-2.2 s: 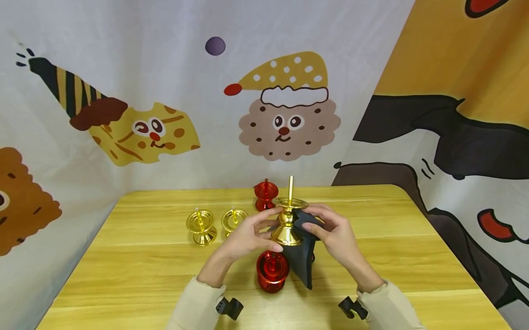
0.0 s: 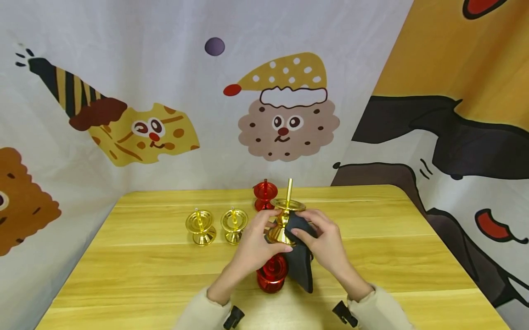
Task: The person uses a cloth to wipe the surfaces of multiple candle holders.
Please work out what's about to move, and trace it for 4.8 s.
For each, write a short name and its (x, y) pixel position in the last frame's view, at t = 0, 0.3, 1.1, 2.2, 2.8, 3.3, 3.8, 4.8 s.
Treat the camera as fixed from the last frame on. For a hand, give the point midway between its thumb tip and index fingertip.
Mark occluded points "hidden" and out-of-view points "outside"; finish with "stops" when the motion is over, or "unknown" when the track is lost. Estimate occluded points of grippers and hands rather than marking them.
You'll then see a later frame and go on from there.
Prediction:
gold candle holder: (284, 220) (287, 222) (285, 219) (289, 220) (288, 220) (286, 226) (278, 221) (269, 225)
dark gray cloth: (301, 249) (302, 251) (300, 249) (300, 252) (299, 253) (303, 255) (304, 253) (322, 247)
left hand: (289, 230) (288, 229) (288, 227) (282, 226) (283, 224) (281, 221) (270, 209) (264, 220)
right hand: (295, 224) (299, 222) (297, 221) (301, 222) (301, 222) (298, 227) (307, 223) (345, 216)

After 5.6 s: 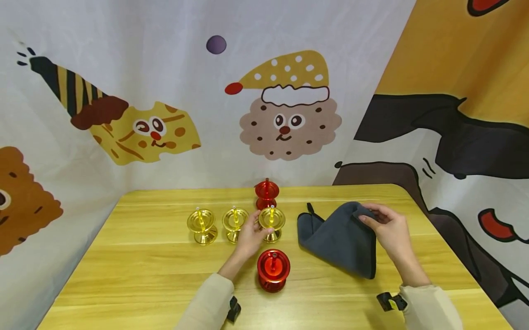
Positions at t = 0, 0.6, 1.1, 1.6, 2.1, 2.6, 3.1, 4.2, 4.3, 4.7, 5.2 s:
red candle holder: (266, 193) (266, 193) (267, 193) (264, 196) (262, 194) (268, 180) (284, 203) (289, 219) stops
dark gray cloth: (341, 238) (340, 241) (339, 243) (338, 243) (337, 244) (336, 240) (328, 225) (309, 244) (309, 244) (309, 246) (312, 248)
left hand: (268, 220) (261, 200) (261, 196) (261, 196) (263, 187) (260, 170) (279, 196) (289, 214) (289, 215) (292, 215) (295, 217)
right hand: (363, 211) (357, 214) (355, 217) (353, 217) (351, 219) (348, 214) (342, 195) (302, 219) (301, 219) (300, 222) (307, 218)

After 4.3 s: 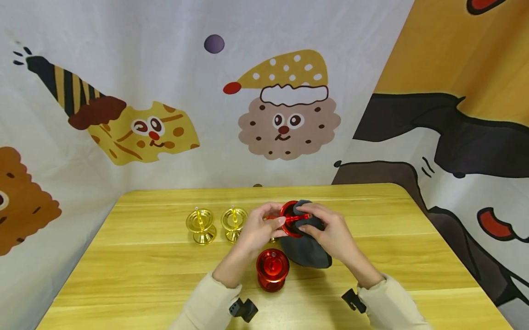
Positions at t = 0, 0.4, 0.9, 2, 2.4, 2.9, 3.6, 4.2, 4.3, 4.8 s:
red candle holder: (288, 219) (289, 220) (292, 220) (295, 224) (294, 226) (294, 228) (294, 221) (300, 229) (295, 223) (299, 225)
dark gray cloth: (308, 244) (308, 246) (311, 248) (314, 250) (314, 251) (316, 251) (312, 249) (319, 245) (314, 249) (317, 245)
right hand: (300, 219) (298, 222) (306, 218) (307, 223) (302, 227) (309, 221) (310, 225) (311, 223) (312, 223) (312, 218)

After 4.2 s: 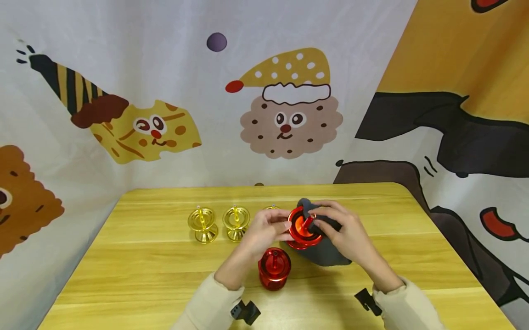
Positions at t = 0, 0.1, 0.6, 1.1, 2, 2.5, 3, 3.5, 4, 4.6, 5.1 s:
red candle holder: (302, 228) (297, 222) (301, 224) (301, 225) (301, 224) (300, 221) (296, 218) (299, 223) (293, 218) (299, 215) (298, 217)
dark gray cloth: (322, 244) (316, 248) (320, 244) (316, 251) (320, 247) (315, 248) (307, 248) (318, 244) (308, 249) stops
left hand: (296, 220) (293, 217) (294, 219) (294, 219) (294, 220) (294, 217) (291, 216) (289, 213) (283, 203) (299, 222) (299, 220)
right hand: (313, 221) (314, 222) (314, 217) (313, 221) (312, 218) (316, 215) (310, 221) (323, 210) (314, 223) (319, 216) (315, 219)

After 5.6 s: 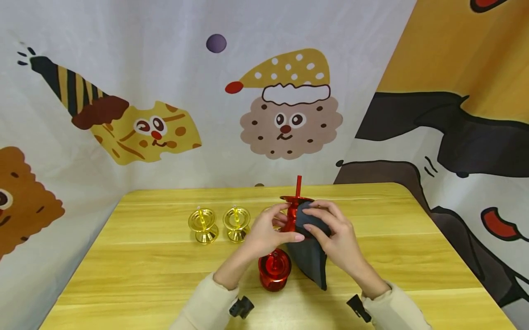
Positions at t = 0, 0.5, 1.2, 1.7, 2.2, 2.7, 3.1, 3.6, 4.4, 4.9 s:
red candle holder: (294, 216) (295, 219) (298, 217) (293, 216) (293, 217) (307, 219) (293, 218) (297, 221) (280, 192) (265, 183)
dark gray cloth: (309, 246) (311, 251) (310, 254) (310, 249) (310, 250) (310, 256) (315, 251) (316, 251) (313, 248) (315, 258)
left hand: (299, 220) (299, 223) (296, 223) (297, 221) (299, 221) (298, 221) (290, 216) (284, 201) (267, 181) (257, 178)
right hand: (307, 221) (310, 222) (314, 221) (308, 220) (308, 223) (313, 223) (314, 222) (316, 222) (324, 223) (330, 230)

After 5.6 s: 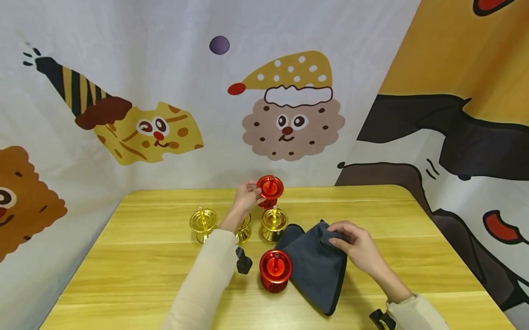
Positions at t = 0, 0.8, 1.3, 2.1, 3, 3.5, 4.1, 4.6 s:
gold candle holder: (243, 227) (243, 227) (243, 227) (243, 227) (242, 226) (253, 213) (284, 216) (286, 219)
dark gray cloth: (317, 263) (316, 264) (317, 265) (319, 264) (320, 262) (328, 235) (311, 239) (308, 245)
left hand: (262, 187) (265, 199) (262, 193) (228, 204) (236, 214) (245, 204) (275, 208) (279, 211)
right hand: (330, 236) (328, 238) (329, 238) (337, 238) (338, 234) (342, 208) (309, 208) (296, 216)

